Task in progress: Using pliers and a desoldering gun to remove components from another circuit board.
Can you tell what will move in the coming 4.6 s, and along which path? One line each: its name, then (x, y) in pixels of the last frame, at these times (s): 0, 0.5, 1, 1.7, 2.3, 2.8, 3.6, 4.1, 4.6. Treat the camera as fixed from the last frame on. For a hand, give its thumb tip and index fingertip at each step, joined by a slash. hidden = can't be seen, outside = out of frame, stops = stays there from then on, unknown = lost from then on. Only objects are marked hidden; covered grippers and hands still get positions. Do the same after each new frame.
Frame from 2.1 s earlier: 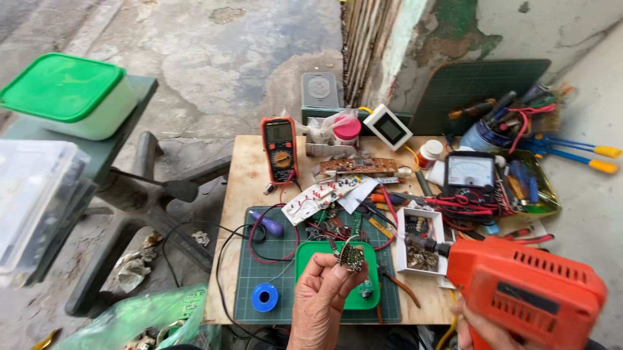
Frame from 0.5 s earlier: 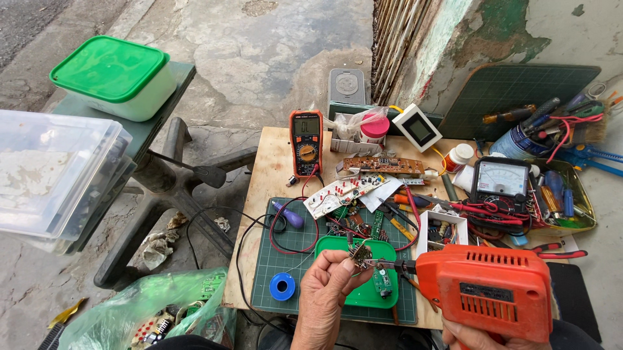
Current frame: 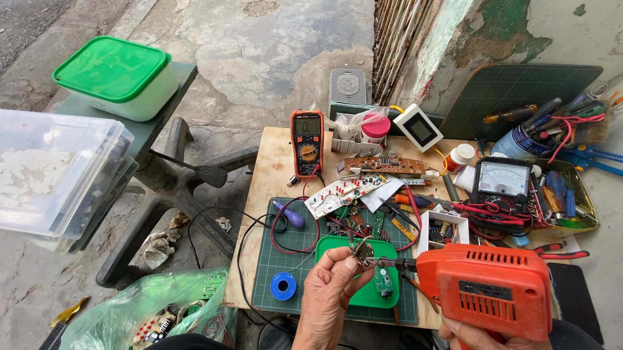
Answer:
orange soldering gun: (485, 290) (482, 289) (481, 287) (478, 287) (478, 289) (477, 289) (477, 288) (471, 288) (479, 290)
left hand: (353, 259)/(352, 255) (355, 258)/(355, 255) (353, 258)/(353, 254) (353, 259)/(355, 256) (353, 260)/(353, 257) (354, 258)/(354, 252) (358, 258)/(358, 245) stops
right hand: (452, 319)/(445, 313) (448, 320)/(445, 308) (449, 320)/(446, 304) (446, 318)/(444, 310) (448, 320)/(446, 308) (447, 320)/(447, 299) (448, 321)/(439, 308) (440, 320)/(448, 286) (443, 314)/(444, 313)

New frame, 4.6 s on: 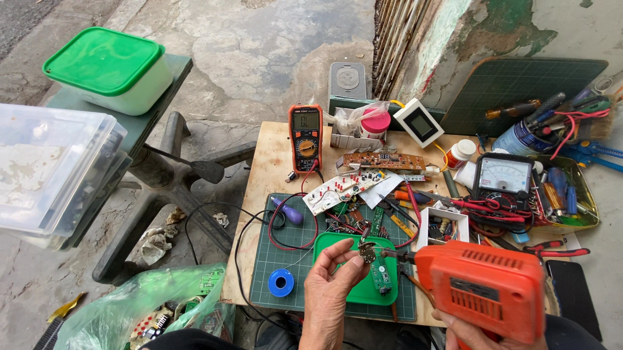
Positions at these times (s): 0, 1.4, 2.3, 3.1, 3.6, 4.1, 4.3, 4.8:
orange soldering gun: (479, 288) (445, 242) (451, 243) (479, 289) (461, 272) (513, 251) (498, 258) (474, 245)
small circuit board with wires: (367, 252) (390, 273) (380, 270) (364, 265) (368, 268) (344, 264) (362, 268) (366, 269)
left hand: (358, 259)/(354, 243) (392, 291)/(383, 263) (375, 274)/(383, 279) (351, 264)/(372, 271) (374, 282)/(360, 263) (348, 276)/(336, 262) (365, 281)/(351, 265) (369, 282)/(353, 264)
right hand: (442, 312)/(443, 310) (403, 264)/(402, 268) (401, 262)/(406, 274) (432, 303)/(428, 299) (423, 286)/(411, 296) (497, 276)/(525, 281) (483, 281)/(514, 287) (462, 266)/(486, 269)

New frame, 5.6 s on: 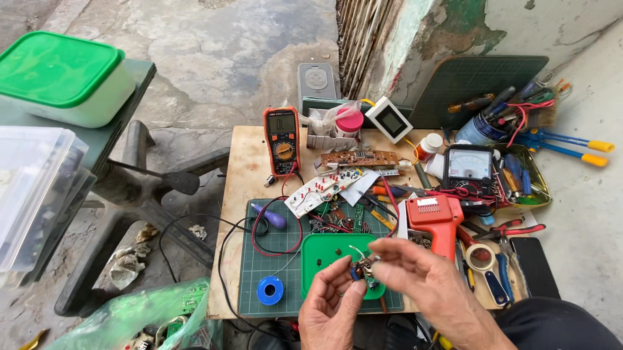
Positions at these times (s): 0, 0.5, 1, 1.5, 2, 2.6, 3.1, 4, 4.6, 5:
left hand: (362, 284)/(348, 259) (356, 278)/(347, 262) (357, 273)/(355, 259) (361, 274)/(359, 257) (361, 271)/(359, 257) (358, 266)/(359, 262) (357, 270)/(359, 261) (343, 262)/(349, 259) (340, 265)/(340, 265) (350, 268)/(350, 250)
right hand: (377, 267)/(368, 249) (366, 279)/(362, 259) (369, 279)/(371, 261) (372, 272)/(374, 253) (374, 269)/(377, 249) (370, 273)/(373, 252) (372, 271)/(373, 253) (374, 271)/(371, 252) (378, 263)/(375, 245) (384, 264)/(378, 242)

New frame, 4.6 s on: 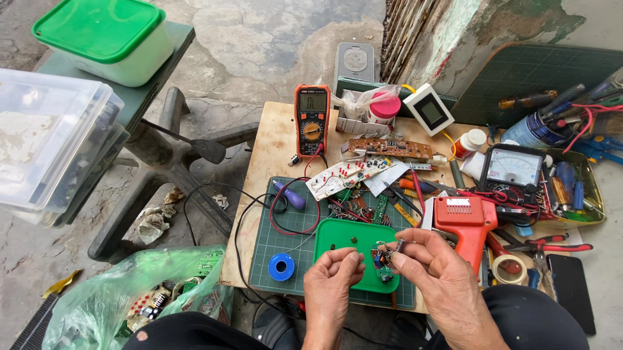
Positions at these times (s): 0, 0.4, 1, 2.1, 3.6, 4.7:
left hand: (356, 253)/(356, 253) (365, 257)/(368, 240) (390, 271)/(383, 255) (381, 269)/(375, 248) (377, 263)/(382, 267) (377, 262)/(386, 262)
right hand: (396, 257)/(395, 238) (402, 259)/(399, 236) (396, 260)/(393, 237) (391, 269)/(390, 251) (391, 275)/(396, 256) (396, 272)/(393, 250)

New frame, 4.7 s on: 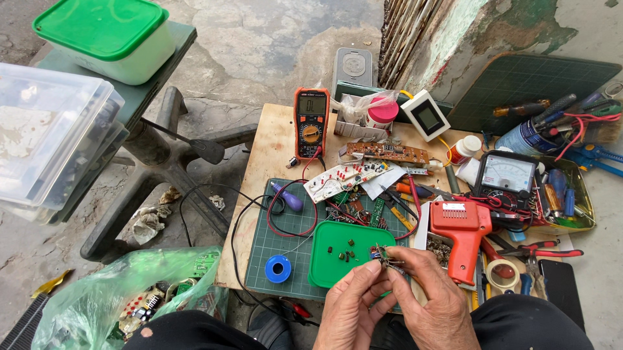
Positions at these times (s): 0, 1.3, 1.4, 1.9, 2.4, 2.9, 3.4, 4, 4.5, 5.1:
left hand: (374, 264)/(382, 264) (364, 256)/(373, 250) (363, 255)/(373, 252) (360, 256)/(373, 256) (362, 256)/(368, 262) (363, 258)/(367, 265) (360, 261)/(374, 261) (377, 271)/(372, 261) (377, 268)/(375, 267) (380, 267)/(381, 273)
right hand: (392, 274)/(390, 252) (393, 278)/(392, 264) (393, 278)/(392, 264) (392, 278)/(391, 266) (393, 274)/(389, 265) (394, 274)/(391, 266) (397, 275)/(395, 264) (392, 277)/(391, 270) (391, 275)/(388, 265) (396, 279)/(392, 269)

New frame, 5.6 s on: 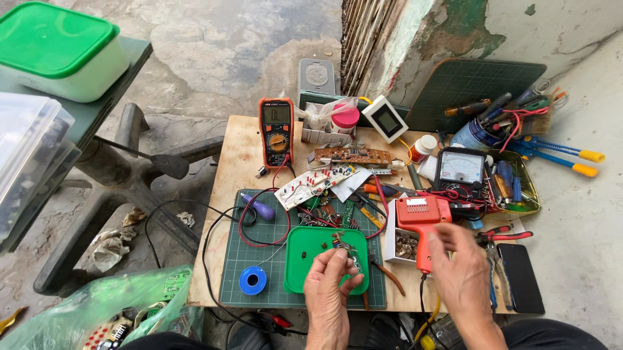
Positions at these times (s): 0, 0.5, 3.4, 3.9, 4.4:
small circuit board with wires: (344, 249) (340, 246) (362, 261) (363, 262) (355, 261)
left hand: (342, 252)/(341, 253) (335, 257)/(328, 256) (356, 274)/(350, 271) (354, 276)/(347, 273) (350, 270)/(340, 270)
right hand: (433, 238)/(435, 229) (419, 238)/(436, 236) unknown

